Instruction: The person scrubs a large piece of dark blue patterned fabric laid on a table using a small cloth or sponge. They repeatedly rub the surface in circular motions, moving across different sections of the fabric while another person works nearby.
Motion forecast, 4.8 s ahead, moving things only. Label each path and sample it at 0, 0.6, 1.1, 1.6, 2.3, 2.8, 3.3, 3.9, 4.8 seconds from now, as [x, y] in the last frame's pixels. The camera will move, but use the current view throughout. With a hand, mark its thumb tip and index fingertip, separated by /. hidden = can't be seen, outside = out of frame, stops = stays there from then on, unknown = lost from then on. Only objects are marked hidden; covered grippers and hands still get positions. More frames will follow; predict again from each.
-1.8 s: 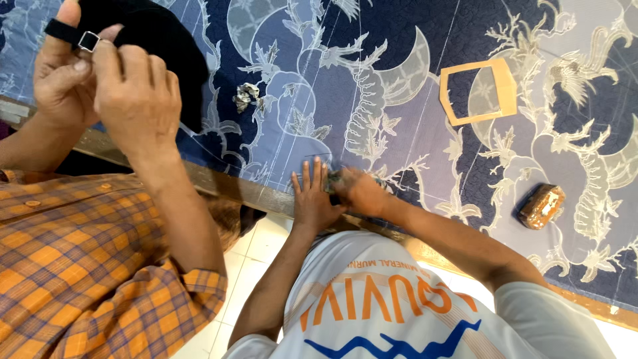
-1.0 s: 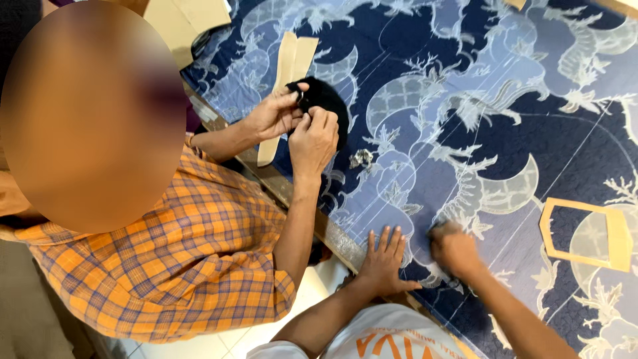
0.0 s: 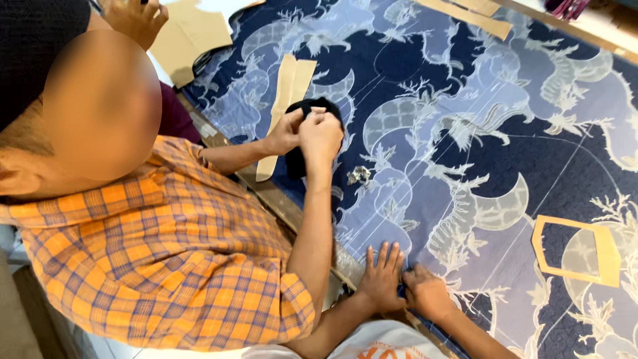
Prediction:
crumpled green-blue cloth rag: [410, 276] [436, 257] [446, 239] [418, 258] [412, 286] [411, 276] [420, 277] [417, 281] [455, 318]
left hand: [416, 306]/[398, 255] [415, 309]/[398, 257] [416, 307]/[398, 256] [402, 311]/[384, 260] [391, 298]/[387, 249] [405, 288]/[417, 249] [406, 299]/[412, 252] [408, 298]/[418, 252] [404, 300]/[408, 250]
right hand: [412, 288]/[412, 280] [434, 269]/[431, 259] [440, 251]/[440, 245] [414, 267]/[410, 256] [395, 301]/[403, 291] [404, 280]/[407, 276] [415, 289]/[419, 282] [411, 288]/[418, 284] [450, 321]/[454, 314]

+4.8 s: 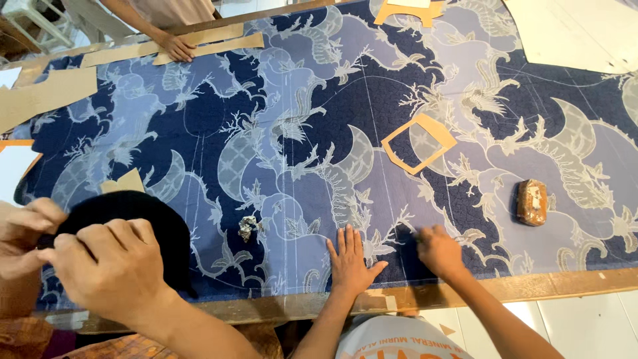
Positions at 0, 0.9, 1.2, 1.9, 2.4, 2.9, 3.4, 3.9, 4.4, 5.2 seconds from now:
crumpled green-blue cloth rag: [420, 237] [413, 231] [347, 250] [348, 266] [416, 235] [404, 239] [396, 242] [476, 245] [468, 240] [444, 215]
left hand: [384, 264]/[352, 231] [348, 263]/[334, 244] [341, 266]/[338, 246] [340, 266]/[333, 246] [370, 260]/[362, 239] [394, 243]/[396, 223] [377, 254]/[371, 234] [372, 262]/[361, 241] [371, 262]/[361, 242] [376, 259]/[362, 239]
right hand: [420, 242]/[417, 235] [416, 247]/[414, 236] [353, 265]/[348, 258] [358, 286]/[351, 279] [422, 251]/[418, 240] [408, 259]/[404, 253] [403, 269]/[394, 257] [479, 268]/[478, 258] [467, 266]/[466, 256] [446, 236]/[445, 225]

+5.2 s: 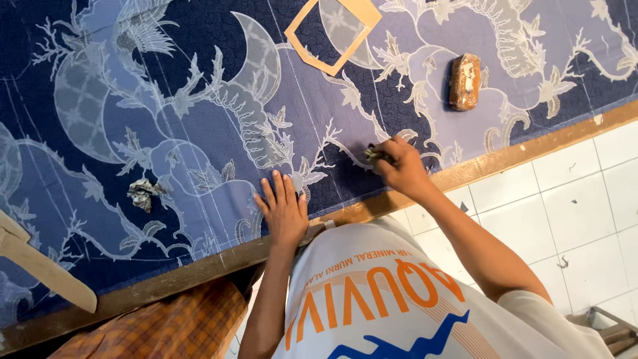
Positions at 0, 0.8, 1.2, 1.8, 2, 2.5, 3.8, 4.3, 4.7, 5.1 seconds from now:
crumpled green-blue cloth rag: [377, 154] [290, 81] [306, 142] [298, 115] [293, 95] [315, 131] [315, 131] [315, 131] [302, 128] [239, 166]
tan cardboard pocket frame template: [333, 29] [333, 29] [333, 29] [333, 29] [333, 29] [325, 36] [342, 1] [426, 22] [434, 19] [434, 19]
left hand: [305, 196]/[286, 175] [333, 173]/[294, 156] [333, 168]/[294, 152] [335, 174]/[296, 157] [332, 175]/[292, 158] [328, 181]/[289, 164] [342, 159]/[304, 143] [328, 180]/[298, 165] [289, 172]/[246, 174] [287, 172]/[243, 172]
right hand: [377, 166]/[376, 153] [304, 104]/[294, 97] [326, 161]/[310, 155] [315, 141]/[305, 133] [300, 115]/[292, 106] [325, 83]/[317, 66] [343, 35]/[341, 26] [388, 42]/[390, 25] [322, 150]/[301, 133] [273, 173]/[259, 173]

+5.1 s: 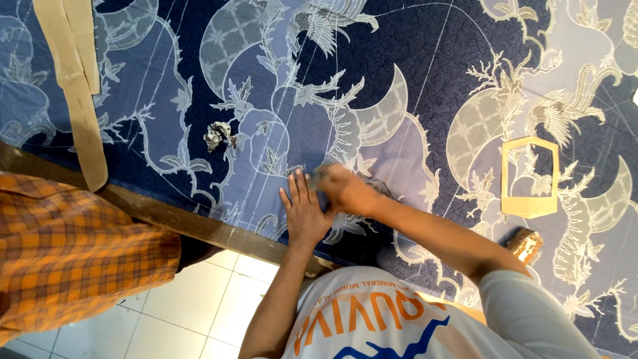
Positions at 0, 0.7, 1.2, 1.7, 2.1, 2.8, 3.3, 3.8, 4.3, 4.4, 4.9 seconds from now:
crumpled green-blue cloth rag: [323, 177] [334, 173] [328, 173] [394, 156] [423, 170] [450, 63] [450, 49] [438, 74] [451, 38] [421, 81] [392, 89]
left hand: [339, 203]/[305, 175] [346, 206]/[307, 181] [341, 206]/[304, 180] [342, 208]/[311, 181] [391, 238]/[384, 205] [398, 242]/[393, 213] [390, 251]/[389, 223] [382, 253]/[380, 225] [383, 255]/[383, 226] [389, 257]/[387, 228] [363, 168]/[346, 143]
right hand: [330, 196]/[322, 188] [334, 175]/[329, 173] [333, 186]/[331, 182] [389, 171]/[386, 159] [406, 192]/[403, 173] [437, 74]/[439, 69] [433, 66]/[431, 60] [422, 90]/[419, 82] [432, 54]/[430, 46] [400, 100]/[395, 95] [371, 113]/[368, 98]

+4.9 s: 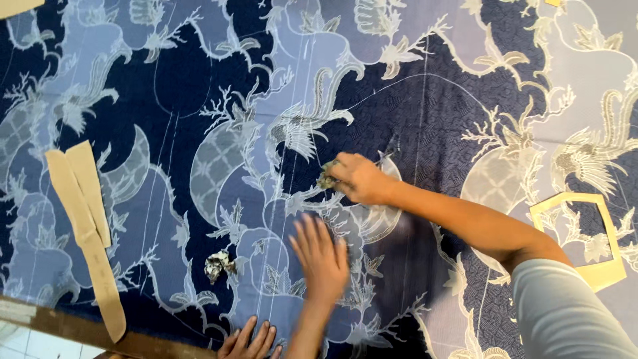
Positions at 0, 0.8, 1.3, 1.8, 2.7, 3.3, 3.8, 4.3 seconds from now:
crumpled green-blue cloth rag: [330, 176] [316, 184] [330, 109] [353, 90] [405, 97] [375, 84] [427, 84] [466, 89]
left hand: [342, 244]/[319, 222] [337, 211]/[298, 191] [324, 200]/[288, 182] [324, 133]/[305, 109] [284, 94]/[275, 74] [334, 105]/[329, 81] [352, 90]/[345, 65] [379, 83]/[378, 59]
right hand: [335, 190]/[328, 178] [328, 200]/[318, 193] [332, 110]/[330, 99] [355, 104]/[345, 93] [412, 104]/[409, 87] [378, 100]/[366, 92] [428, 97]/[427, 81] [470, 92]/[468, 88]

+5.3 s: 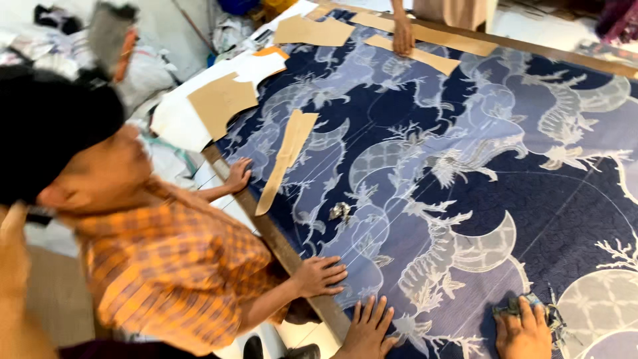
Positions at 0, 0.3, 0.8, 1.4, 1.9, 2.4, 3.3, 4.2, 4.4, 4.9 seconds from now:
crumpled green-blue cloth rag: [528, 307] [541, 310] outside outside outside outside outside outside outside outside
left hand: [397, 337]/[391, 305] [393, 348]/[388, 318] [376, 354]/[375, 326] outside/[356, 334] [324, 354]/[328, 329] outside outside outside outside outside
right hand: [498, 315]/[504, 308] [507, 312]/[512, 305] outside outside outside outside outside outside outside outside

